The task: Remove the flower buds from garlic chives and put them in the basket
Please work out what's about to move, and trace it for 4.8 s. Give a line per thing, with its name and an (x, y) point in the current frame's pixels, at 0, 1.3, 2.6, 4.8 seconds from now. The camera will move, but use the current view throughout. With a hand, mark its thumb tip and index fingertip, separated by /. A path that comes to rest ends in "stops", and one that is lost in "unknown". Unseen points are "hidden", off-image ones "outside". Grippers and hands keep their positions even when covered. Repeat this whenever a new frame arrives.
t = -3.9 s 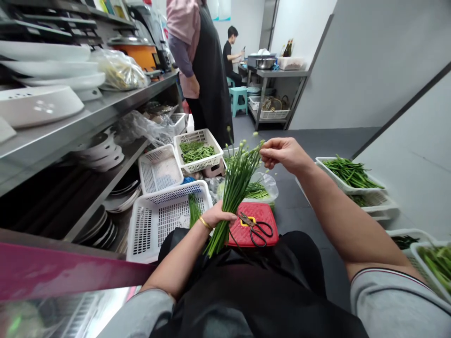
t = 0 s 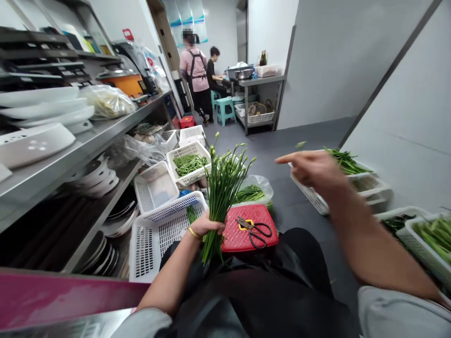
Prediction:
bunch of garlic chives: (220, 201) (221, 205) (219, 205) (226, 209)
right hand: (274, 162)/(269, 168) (326, 138)/(317, 154) unknown

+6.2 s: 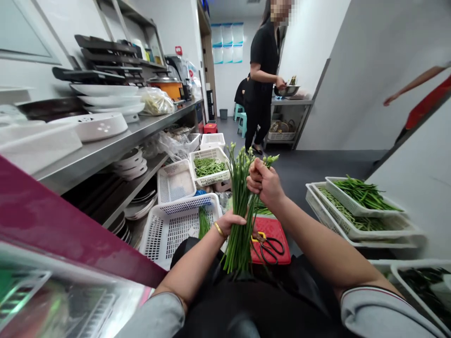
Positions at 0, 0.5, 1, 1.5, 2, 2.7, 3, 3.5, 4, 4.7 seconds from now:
bunch of garlic chives: (240, 207) (252, 211) (259, 209) (251, 200) (249, 193) (250, 191) stops
left hand: (245, 222)/(249, 219) (258, 233)/(258, 229) (270, 227)/(263, 227) (262, 205)/(260, 204) (256, 189)/(255, 193) (259, 190)/(256, 195) (260, 191)/(258, 196) (260, 191)/(259, 196) (260, 191)/(260, 197) (262, 192)/(256, 199)
right hand: (255, 157)/(254, 171) (267, 156)/(269, 158) (252, 190)/(250, 187) (240, 176)/(246, 180) (250, 179)/(252, 181) (257, 178)/(258, 181) (263, 174)/(263, 177) (259, 182)/(260, 184) (263, 177)/(264, 178) (257, 186)/(257, 183)

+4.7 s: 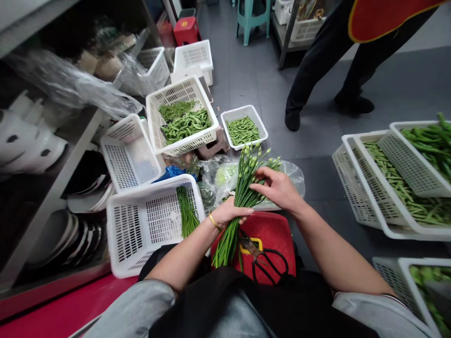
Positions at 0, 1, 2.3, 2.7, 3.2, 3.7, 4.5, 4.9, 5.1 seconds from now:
left hand: (257, 211)/(246, 214) (257, 212)/(257, 207) (260, 216)/(256, 209) (256, 219)/(260, 208) (257, 217)/(249, 217) (257, 219)/(249, 217) (257, 210)/(247, 214) stops
right hand: (249, 186)/(250, 177) (268, 169)/(266, 159) (257, 188)/(258, 181) (259, 183)/(258, 184) (262, 181)/(260, 181) (260, 189)/(261, 190) (285, 171)/(286, 173) (260, 184)/(259, 182) (262, 183)/(261, 184)

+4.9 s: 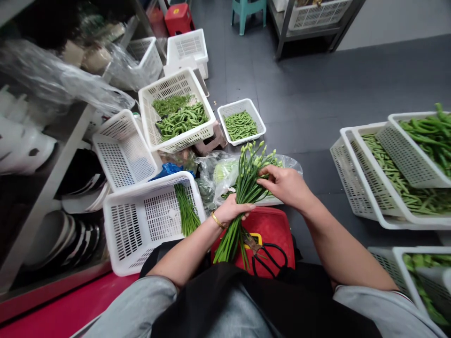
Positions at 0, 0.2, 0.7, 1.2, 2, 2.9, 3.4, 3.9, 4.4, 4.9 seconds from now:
bunch of garlic chives: (242, 201) (242, 201) (243, 202) (242, 201) (241, 201) (240, 206) (237, 219) (236, 218) (239, 218) (236, 225)
left hand: (259, 206)/(248, 208) (260, 208)/(248, 210) (259, 211)/(248, 213) (259, 209)/(248, 209) (257, 210)/(248, 211) (255, 218)/(247, 214) (257, 239)/(251, 223) (248, 232)/(245, 226) (256, 235)/(248, 227) (245, 235)/(247, 230)
right hand: (259, 180)/(258, 178) (261, 178)/(260, 180) (274, 162)/(275, 159) (264, 180)/(264, 178) (272, 165)/(272, 166) (263, 173)/(265, 175) (248, 201)/(246, 193) (261, 185)/(262, 182) (253, 196)/(254, 195) (247, 206)/(246, 196)

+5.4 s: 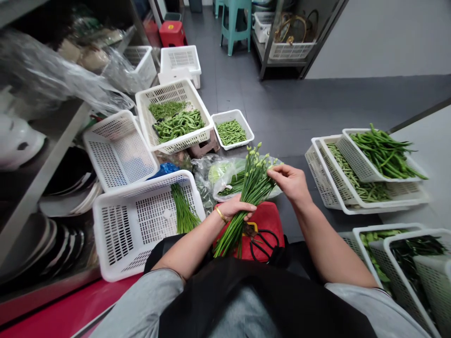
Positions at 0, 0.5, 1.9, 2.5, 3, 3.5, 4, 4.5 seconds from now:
left hand: (257, 210)/(253, 209) (263, 213)/(254, 209) (264, 211)/(255, 208) (264, 210)/(255, 206) (265, 212)/(255, 207) (266, 220)/(262, 211) (264, 220)/(261, 216) (265, 219)/(260, 211)
right hand: (266, 173)/(266, 175) (256, 182)/(258, 172) (265, 179)/(265, 179) (275, 170)/(278, 170) (265, 180)/(266, 176) (265, 184)/(264, 181) (266, 186)/(270, 187) (277, 174)/(280, 175)

